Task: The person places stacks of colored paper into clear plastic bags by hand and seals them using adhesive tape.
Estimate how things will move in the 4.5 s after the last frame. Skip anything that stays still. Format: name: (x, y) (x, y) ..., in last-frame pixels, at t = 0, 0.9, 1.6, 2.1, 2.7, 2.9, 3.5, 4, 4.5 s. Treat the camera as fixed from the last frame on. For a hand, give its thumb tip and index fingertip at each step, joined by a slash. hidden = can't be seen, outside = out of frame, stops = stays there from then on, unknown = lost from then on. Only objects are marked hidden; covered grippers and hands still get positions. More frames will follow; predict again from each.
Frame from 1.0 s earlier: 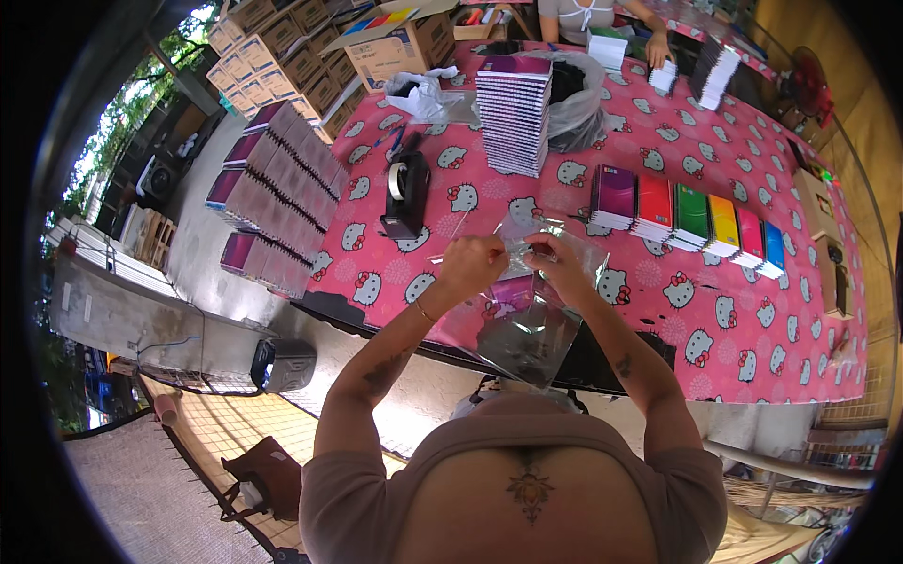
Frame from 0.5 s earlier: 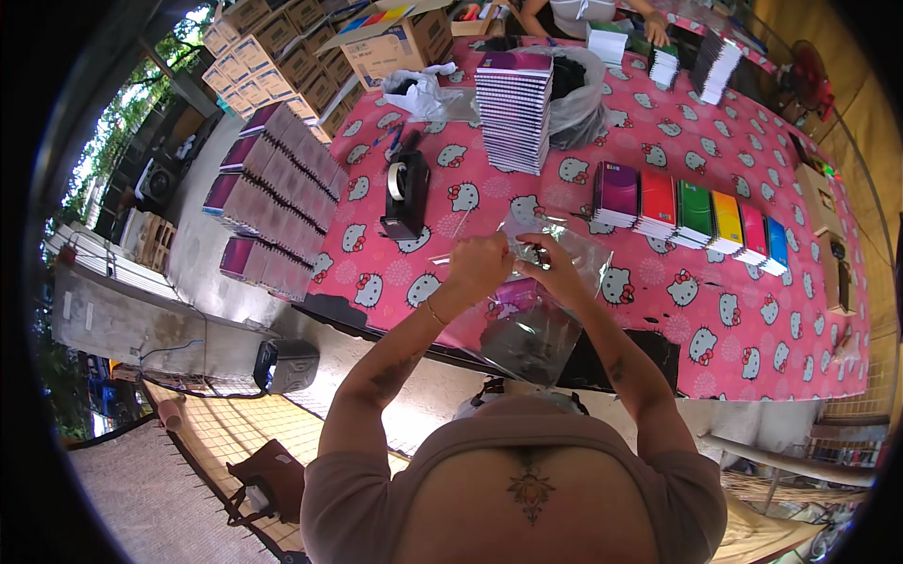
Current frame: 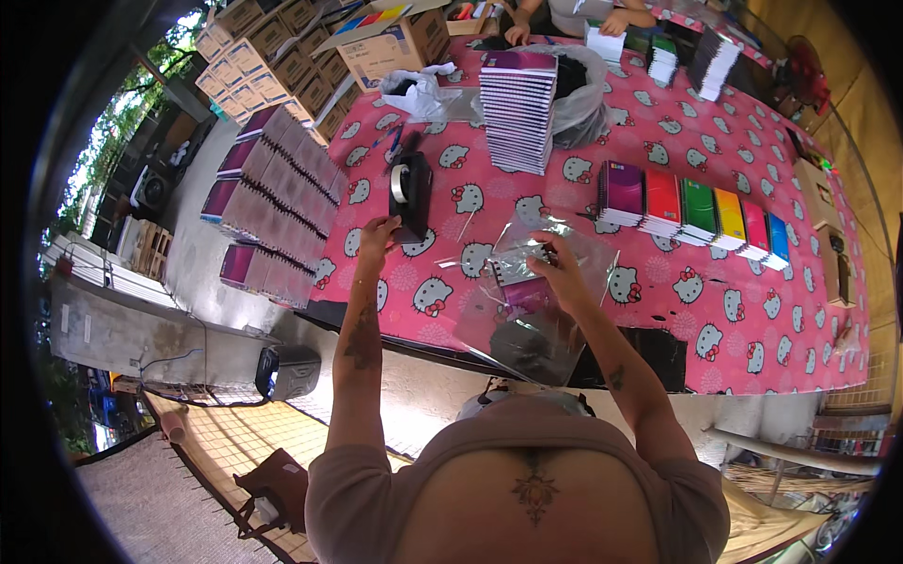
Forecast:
purple notebook stack in clear plastic wrap: (522, 278) (515, 281) (515, 278) (529, 283) (522, 287) (525, 294) (509, 293) (502, 297) (522, 296)
left hand: (388, 221)/(386, 222) (371, 244)/(374, 245) (514, 254)/(502, 248) (540, 279)/(528, 233) (503, 302)/(482, 256) (498, 276)/(497, 256) (386, 231)/(388, 231) (485, 274)/(495, 262) (494, 285)/(511, 270)
right hand: (522, 264)/(525, 237) (514, 268)/(525, 236) (519, 266)/(534, 233) (548, 271)/(550, 256) (526, 312)/(534, 270) (531, 289)/(535, 259) (504, 297)/(506, 273) (498, 302)/(497, 277) (521, 316)/(522, 288)

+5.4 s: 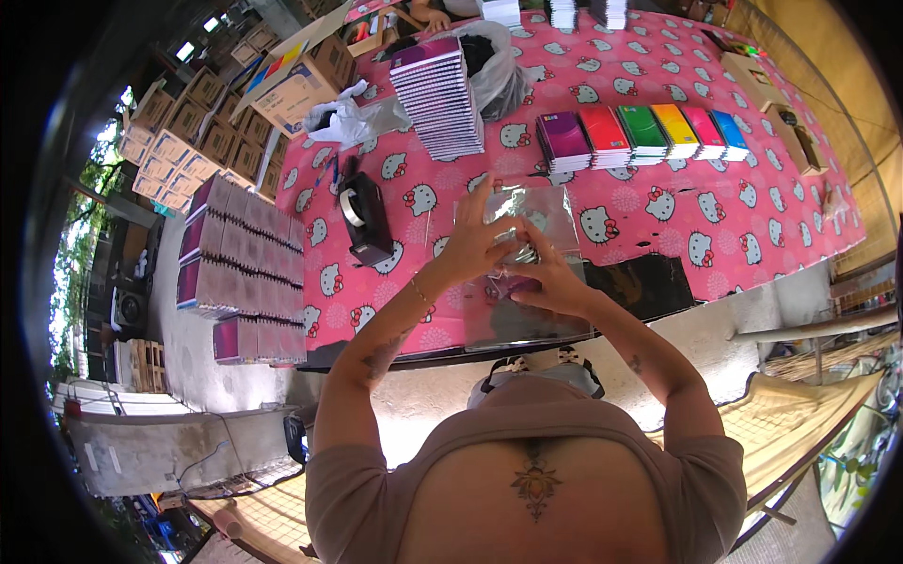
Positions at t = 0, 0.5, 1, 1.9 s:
left hand: (514, 245)/(519, 218) (494, 257)/(495, 227) (501, 275)/(499, 243) (491, 241)/(491, 233)
right hand: (520, 293)/(507, 272) (514, 239)/(512, 224) (523, 271)/(512, 248) (514, 246)/(516, 219)

